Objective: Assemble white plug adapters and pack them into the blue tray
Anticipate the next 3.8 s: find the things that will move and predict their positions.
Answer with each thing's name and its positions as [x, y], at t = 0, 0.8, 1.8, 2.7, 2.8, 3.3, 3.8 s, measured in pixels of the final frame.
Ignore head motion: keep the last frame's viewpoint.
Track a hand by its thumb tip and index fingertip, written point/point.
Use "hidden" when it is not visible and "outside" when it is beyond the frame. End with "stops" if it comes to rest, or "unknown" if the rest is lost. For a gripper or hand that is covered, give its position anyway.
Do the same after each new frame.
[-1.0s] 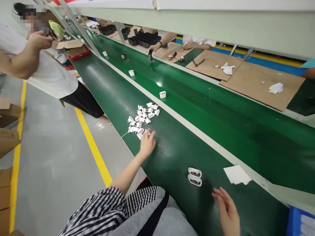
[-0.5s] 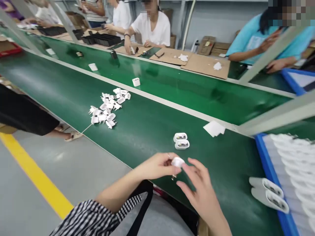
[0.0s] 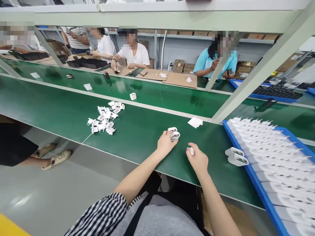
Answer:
white adapter housing: [175, 136] [174, 148] [175, 147] [198, 146] stops
white adapter housing: [172, 130] [172, 130] [172, 130] [172, 130] [173, 130] [174, 149] [176, 151]
white pronged plug cap: [191, 151] [174, 144] [176, 144] [199, 144] stops
white pronged plug cap: hidden hidden hidden [188, 147] [190, 145] [174, 146] [175, 149]
left hand: [175, 139]/[172, 132] [173, 150]/[174, 141] [171, 151]/[171, 147] [179, 144]/[179, 128] [175, 136]/[174, 125] [174, 153]/[174, 143] [174, 153]/[172, 146]
right hand: [188, 148]/[188, 146] [176, 146]/[177, 147] [176, 148]/[175, 149] [185, 146]/[183, 145] [187, 146]/[188, 143] [174, 148]/[172, 146] [175, 151]/[172, 148]

